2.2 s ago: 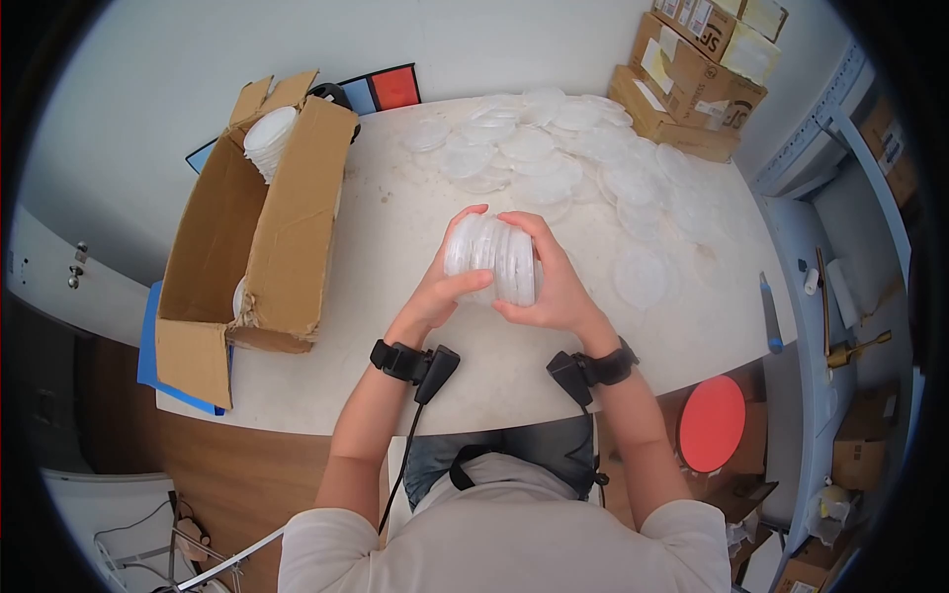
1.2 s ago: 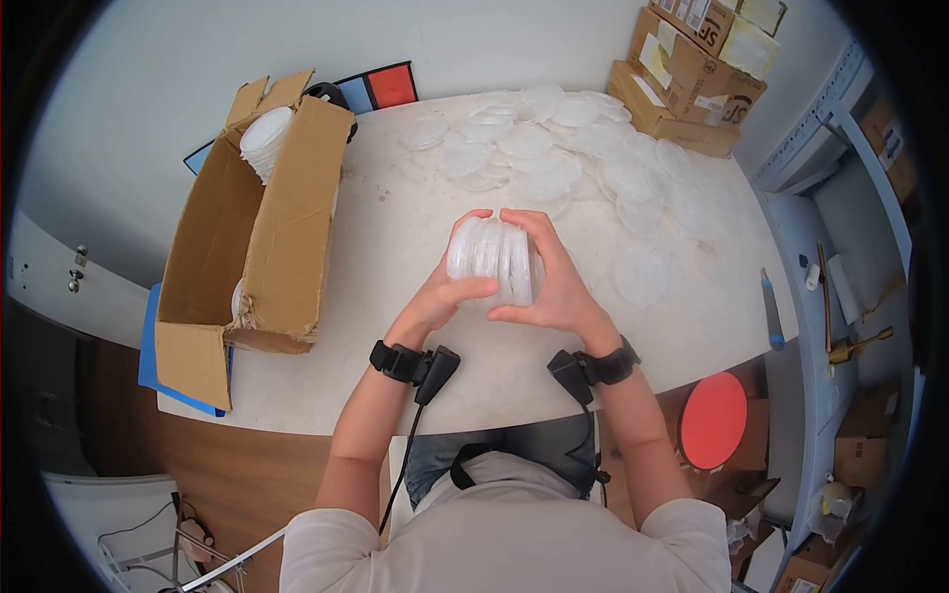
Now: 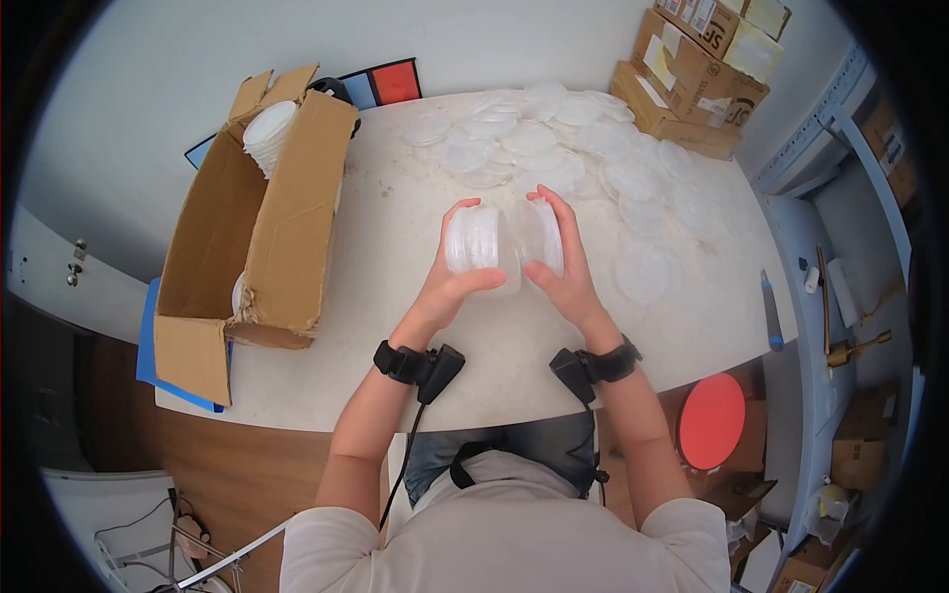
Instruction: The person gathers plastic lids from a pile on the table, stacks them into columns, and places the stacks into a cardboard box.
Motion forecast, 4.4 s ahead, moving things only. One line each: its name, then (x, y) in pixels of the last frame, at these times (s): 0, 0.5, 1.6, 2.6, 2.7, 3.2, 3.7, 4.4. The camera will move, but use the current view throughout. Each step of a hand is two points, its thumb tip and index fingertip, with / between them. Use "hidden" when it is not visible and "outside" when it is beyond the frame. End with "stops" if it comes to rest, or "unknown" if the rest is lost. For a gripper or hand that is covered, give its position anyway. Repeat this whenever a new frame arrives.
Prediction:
thick stack of plastic lids: (489, 245) (489, 242) (489, 250) (569, 221) (574, 220) (504, 234) (413, 252) (537, 234)
left hand: (499, 271)/(474, 200) (516, 279)/(475, 198) (518, 292)/(478, 202) (469, 241)/(437, 203) (455, 242)/(413, 195) (420, 242)/(391, 217) (378, 218)/(366, 217) (417, 215)/(482, 206)
right hand: (529, 257)/(547, 184) (514, 266)/(540, 189) (507, 287)/(507, 203) (545, 242)/(577, 179) (556, 241)/(577, 180) (491, 267)/(505, 187) (433, 283)/(406, 227) (519, 272)/(536, 186)

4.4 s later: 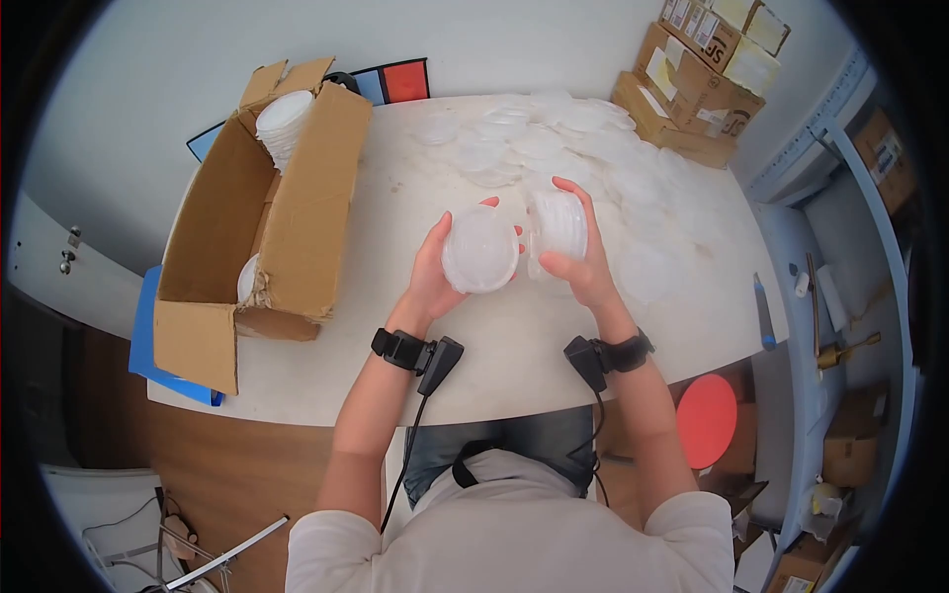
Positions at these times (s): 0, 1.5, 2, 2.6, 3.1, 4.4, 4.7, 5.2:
thick stack of plastic lids: (558, 225) (514, 245) (435, 304) (239, 272) stops
clear plastic lid: hidden hidden hidden hidden hidden (473, 276) (541, 297) (536, 292)
clear plastic lid: hidden hidden hidden hidden hidden (572, 222) (582, 224) (623, 219)
left hand: (439, 205)/(498, 201) (488, 244)/(501, 198) (423, 343)/(394, 266) (232, 273)/(256, 252) (249, 255)/(259, 160) (469, 317)/(466, 243) (539, 332)/(537, 255) (530, 327)/(539, 251)
right hand: (538, 262)/(552, 183) (525, 257)/(538, 202) (535, 282)/(518, 224) (512, 285)/(506, 241) (526, 272)/(523, 239) (563, 246)/(583, 194) (570, 244)/(589, 198) (609, 236)/(631, 193)

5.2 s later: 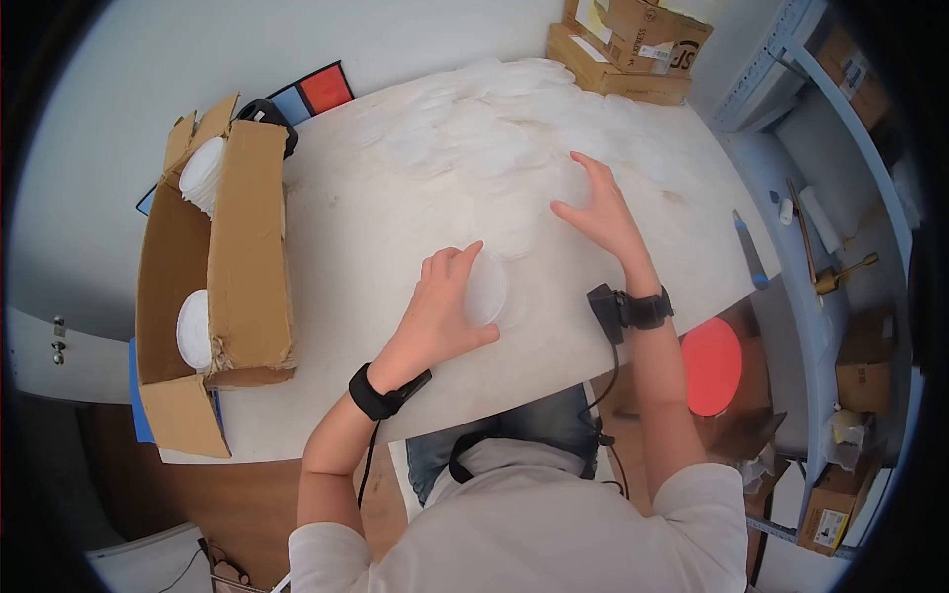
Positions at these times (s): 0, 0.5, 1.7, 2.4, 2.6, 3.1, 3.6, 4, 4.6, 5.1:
stack of translucent plastic lids: hidden hidden hidden hidden (490, 381) (485, 368) (413, 355) (460, 349) (454, 300) (443, 298)
clear plastic lid: (485, 288) (423, 277) hidden hidden hidden hidden hidden hidden hidden hidden
clear plastic lid: (571, 184) (680, 206) hidden hidden hidden hidden hidden hidden hidden hidden
clear plastic lid: hidden hidden hidden hidden hidden hidden (567, 282) (520, 306) hidden hidden
left hand: (487, 325)/(480, 243) (434, 307)/(425, 244) (483, 85)/(484, 76) (446, 142)/(435, 118) (439, 125)/(411, 86) (479, 404)/(507, 355) (427, 384)/(405, 305) (460, 356)/(450, 305) (421, 256)/(470, 256) (404, 255)/(441, 232)
right hand: (558, 206)/(576, 153) (676, 219)/(694, 188) (501, 78)/(514, 67) (460, 137)/(472, 104) (476, 123)/(479, 74) (564, 317)/(521, 266) (568, 321)/(543, 241) (525, 350)/(505, 266) (449, 343)/(446, 250) (444, 338)/(434, 249)

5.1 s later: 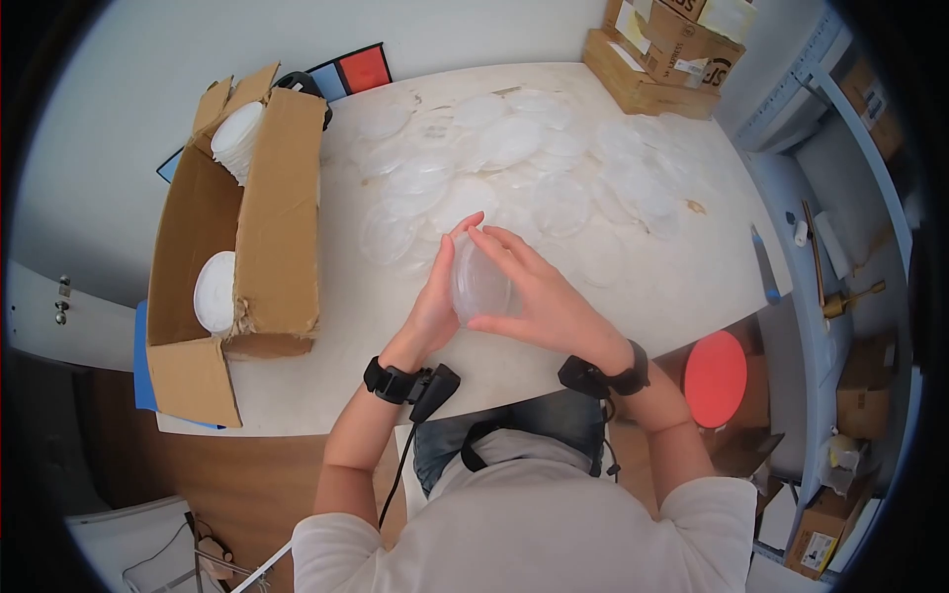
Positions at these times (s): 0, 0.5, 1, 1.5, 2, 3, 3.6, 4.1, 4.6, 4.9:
stack of translucent plastic lids: (479, 280) (470, 278) (405, 269) (418, 274) (441, 298) (455, 353) (442, 329) (412, 261) stops
small bunch of clear lids: hidden hidden hidden hidden hidden (387, 253) (422, 214) (420, 261) hidden hidden
left hand: (447, 232)/(482, 215) (483, 271)/(475, 220) (401, 281)/(414, 216) (404, 282)/(427, 226) (424, 318)/(466, 268) (406, 391)/(492, 348) (412, 355)/(481, 305) (385, 248)/(397, 217) (365, 245)/(405, 211) (372, 237)/(419, 218)
right hand: (480, 318)/(480, 228) (463, 324)/(464, 229) (533, 208)/(573, 153) (506, 166)/(511, 102) (403, 221)/(398, 173) (402, 283)/(374, 236) (442, 232)/(405, 194) (440, 273)/(410, 217) (406, 314)/(403, 221) (393, 316)/(391, 220)

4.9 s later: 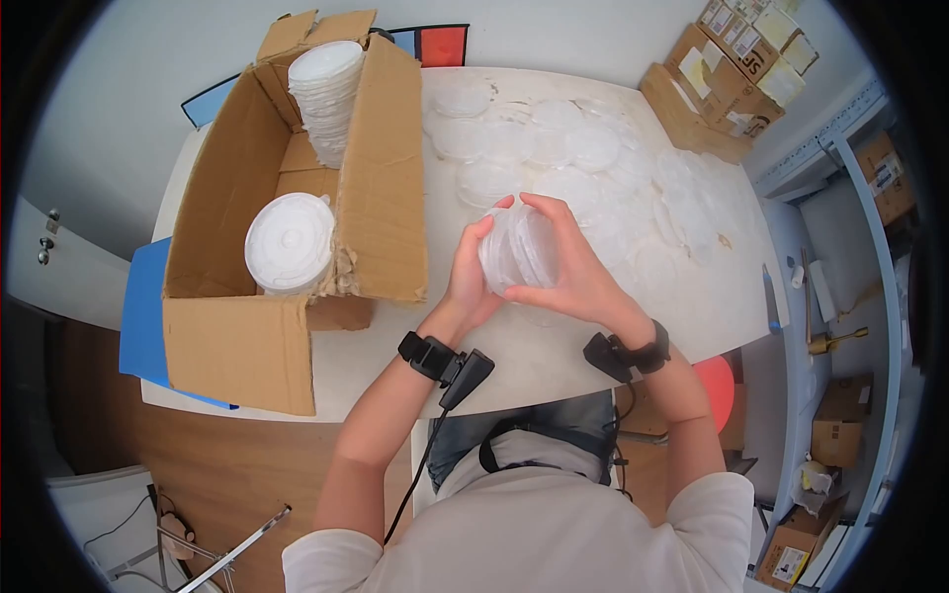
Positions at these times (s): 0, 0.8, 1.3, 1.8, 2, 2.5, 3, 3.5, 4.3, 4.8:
stack of translucent plastic lids: (515, 251) (522, 246) (516, 259) (512, 263) (513, 250) (511, 256) (521, 268) (522, 273) (522, 277) (512, 237)
small bunch of clear lids: hidden hidden hidden hidden hidden hidden hidden (454, 87) (488, 128) hidden
left hand: (484, 212)/(523, 204) (491, 211)/(515, 195) (501, 214)/(534, 201) (504, 219)/(539, 210) (497, 213)/(527, 197) (500, 231)/(524, 214) (510, 259)/(544, 226) (515, 267)/(549, 232) (514, 272)/(553, 235) (473, 208)/(510, 199)
right hand: (508, 297)/(521, 200) (530, 270)/(530, 202) (493, 302)/(509, 209) (493, 309)/(500, 208) (501, 293)/(518, 191) (523, 202)/(496, 178) (437, 172)/(452, 121) (444, 104)/(475, 77) (490, 153)/(480, 110) (521, 284)/(490, 196)

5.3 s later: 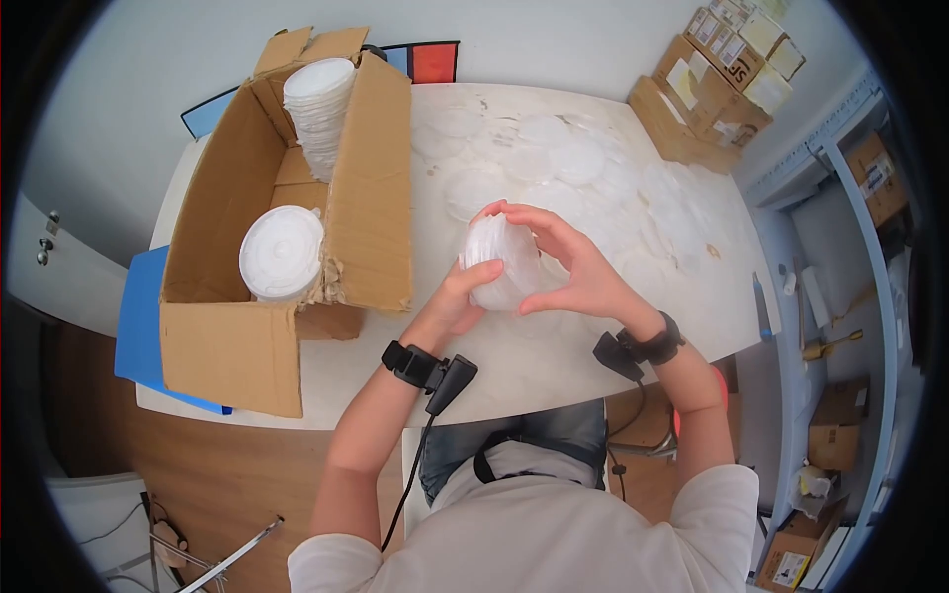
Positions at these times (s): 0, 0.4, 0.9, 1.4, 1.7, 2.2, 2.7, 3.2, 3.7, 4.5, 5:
stack of translucent plastic lids: (500, 262) (500, 260) (495, 263) (502, 271) (509, 279) (512, 282) (511, 276) (486, 250) (495, 264) (452, 234) (458, 237)
small bunch of clear lids: hidden hidden hidden (542, 127) (532, 117) (560, 88) (519, 105) (516, 242) hidden hidden hidden
small bunch of clear lids: hidden hidden hidden hidden hidden hidden hidden hidden hidden (583, 189) (590, 219)
left hand: (501, 260)/(505, 210) (489, 264)/(507, 216) (487, 268)/(504, 220) (493, 280)/(512, 236) (498, 293)/(520, 248) (508, 299)/(531, 246) (508, 282)/(519, 237) (492, 242)/(481, 204) (519, 284)/(514, 239) (447, 233)/(462, 204) (458, 243)/(466, 201)
right hand: (517, 308)/(506, 219) (510, 310)/(510, 217) (512, 177)/(516, 134) (555, 117)/(557, 79) (528, 132)/(536, 100) (553, 102)/(555, 79) (525, 129)/(507, 93) (521, 278)/(493, 206) (488, 310)/(491, 222) (584, 203)/(588, 201) (590, 226)/(594, 213)

